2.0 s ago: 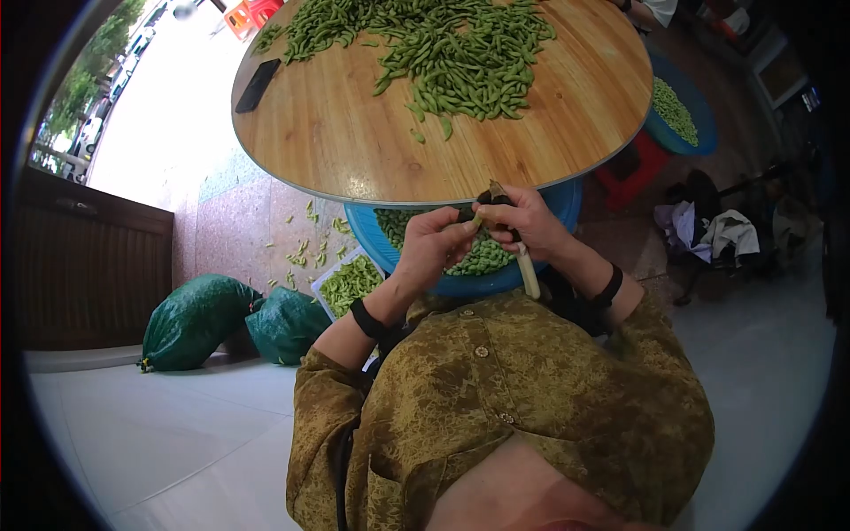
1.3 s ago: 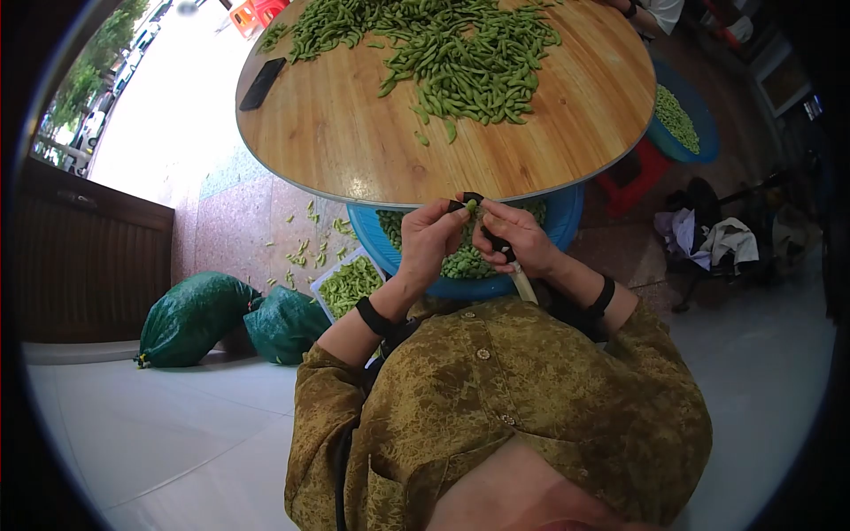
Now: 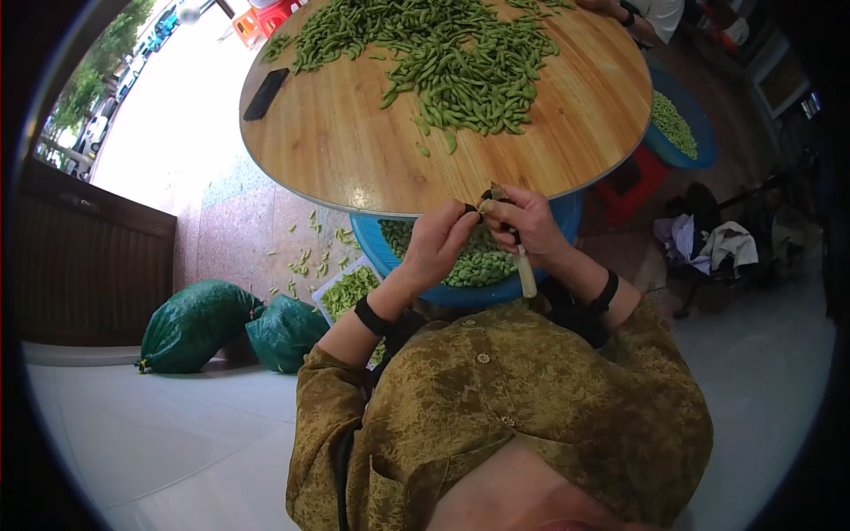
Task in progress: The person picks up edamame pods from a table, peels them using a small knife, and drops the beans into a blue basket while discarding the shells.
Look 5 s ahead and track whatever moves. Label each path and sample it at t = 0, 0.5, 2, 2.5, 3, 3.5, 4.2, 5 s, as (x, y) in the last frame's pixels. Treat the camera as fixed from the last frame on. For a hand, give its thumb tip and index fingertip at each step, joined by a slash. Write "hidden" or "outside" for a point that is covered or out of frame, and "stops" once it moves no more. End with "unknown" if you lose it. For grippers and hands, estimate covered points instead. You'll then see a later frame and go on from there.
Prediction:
small knife with cream handle: (518, 248) (518, 245) (521, 252) (522, 253) (526, 268) (518, 270) (516, 273) (524, 255)
green edamame pod: (481, 211) (476, 214) (484, 230) (477, 231) (486, 246) (482, 251) (471, 240) hidden
left hand: (474, 220)/(468, 224) (465, 207)/(476, 229) (479, 236)/(476, 237) (474, 237)/(478, 245) (482, 252)/(473, 263) (475, 246)/(472, 258) (461, 233)/(462, 234) (403, 183)/(407, 172)
right hand: (492, 204)/(485, 213) (489, 210)/(486, 214) (493, 225)/(493, 232) (483, 225)/(492, 233) (491, 236)/(496, 245) (483, 241)/(486, 248) (482, 253)/(482, 255) (495, 217)/(486, 220)

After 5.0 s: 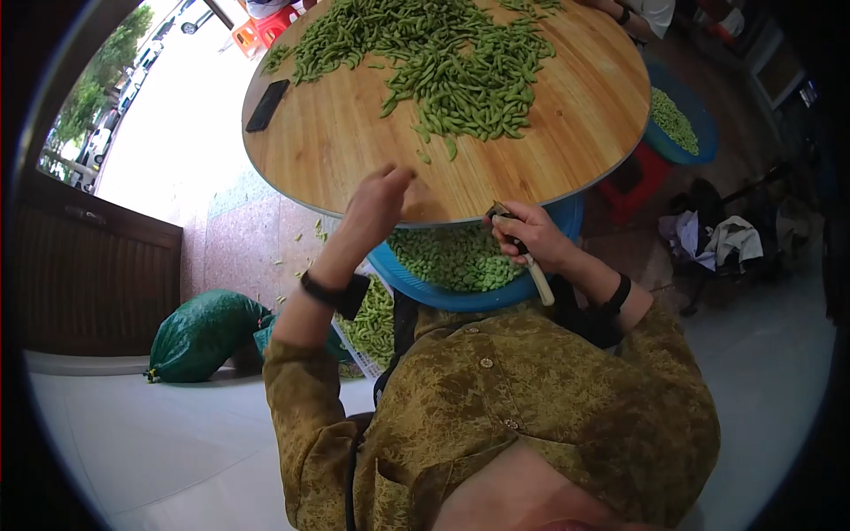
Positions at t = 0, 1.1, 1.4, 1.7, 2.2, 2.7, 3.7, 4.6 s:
small knife with cream handle: (526, 259) (516, 254) (512, 252) (506, 224) (532, 250) (526, 240) (524, 245) (528, 252)
green edamame pod: (424, 155) (475, 195) (474, 194) (473, 207) hidden hidden hidden hidden
green edamame pod: (450, 149) (450, 149) (450, 149) (450, 149) (450, 149) (447, 142) (479, 187) (485, 192)
left hand: (404, 192)/(408, 180) (468, 199)/(472, 201) (465, 195)/(470, 193) (468, 207)/(471, 204) (416, 239)/(413, 231) (450, 148)/(437, 146) (471, 192)/(472, 190) (478, 201)/(474, 184)
right hand: (496, 222)/(487, 225) (493, 206)/(470, 190) (490, 205)/(470, 195) (490, 226)/(474, 204) (497, 216)/(498, 219) (504, 195)/(489, 190) stops

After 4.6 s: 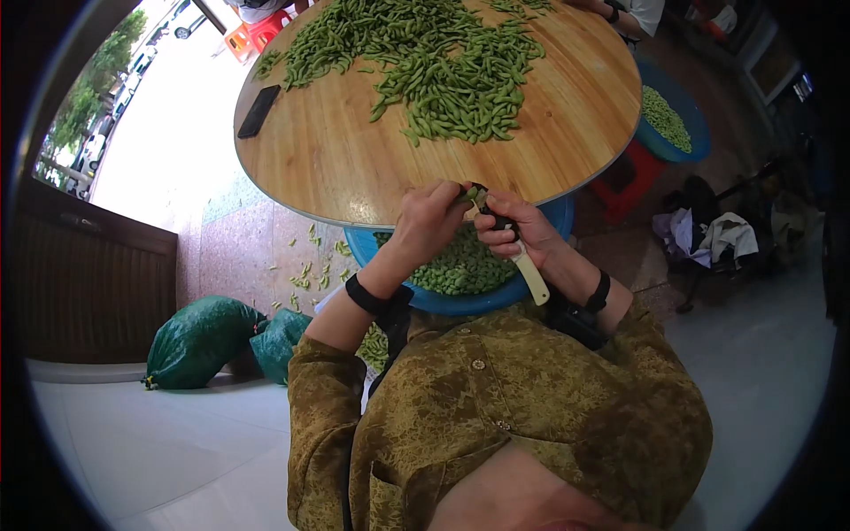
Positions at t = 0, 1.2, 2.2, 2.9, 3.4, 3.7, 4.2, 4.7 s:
small knife with cream handle: (518, 255) (504, 221) (518, 238) (515, 240) (509, 248) stops
green edamame pod: (473, 195) (472, 214) hidden hidden hidden hidden hidden hidden
green edamame pod: (412, 137) (412, 137) (412, 137) (443, 161) (465, 184) (467, 186) (469, 189) (466, 193)
left hand: (466, 205)/(462, 188) (461, 223)/(465, 218) (363, 291)/(351, 294) (436, 162)/(433, 170) (454, 190)/(460, 193) (455, 190)/(461, 193) (464, 201)/(457, 197) (454, 186)/(458, 199)
right hand: (494, 198)/(472, 191) (494, 221)/(498, 204) (489, 235)/(492, 233) (490, 199)/(481, 202) (485, 202)/(460, 186) (485, 204)/(463, 191) (494, 199)/(470, 185) (486, 204)/(472, 200)

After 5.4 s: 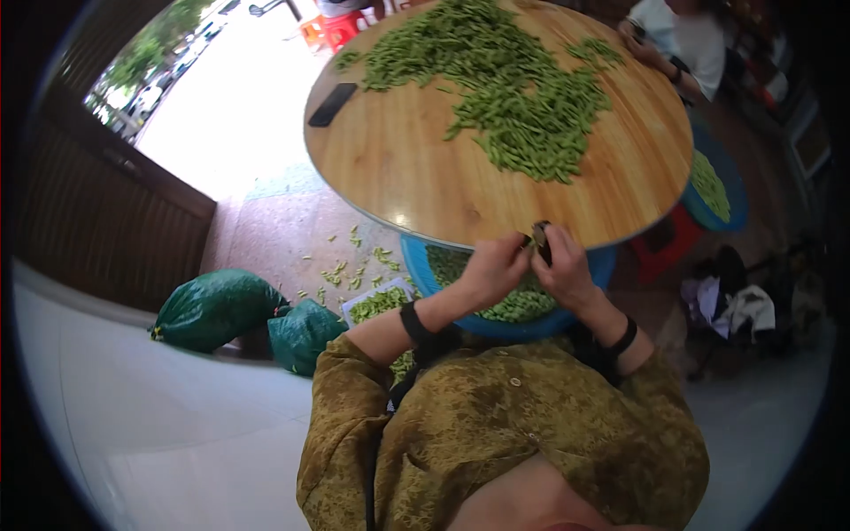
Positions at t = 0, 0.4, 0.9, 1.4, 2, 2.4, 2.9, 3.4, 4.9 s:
small knife with cream handle: (545, 244) (541, 250) (528, 268) (534, 279) (549, 296) (553, 285) (558, 292) (562, 295) (538, 254)
green edamame pod: (531, 243) (528, 258) (519, 279) hidden hidden hidden hidden hidden hidden
green edamame pod: (452, 131) (452, 131) (452, 131) (452, 131) (454, 131) (516, 213) (524, 226) (525, 232) (519, 259)
left hand: (527, 249)/(521, 250) (516, 270)/(517, 265) (503, 294)/(503, 287) (406, 300)/(399, 300) (451, 132)/(442, 129) (506, 218)/(507, 215) (510, 233)/(515, 233) (509, 231)/(523, 232) (514, 266)/(521, 263)
right hand: (535, 253)/(544, 232) (539, 262)/(544, 247) (527, 278)/(535, 264) (534, 287)/(537, 273) (519, 283)/(525, 274) (543, 235)/(530, 230) (544, 243)/(523, 225) (546, 244)/(527, 234) (530, 257)/(540, 248)

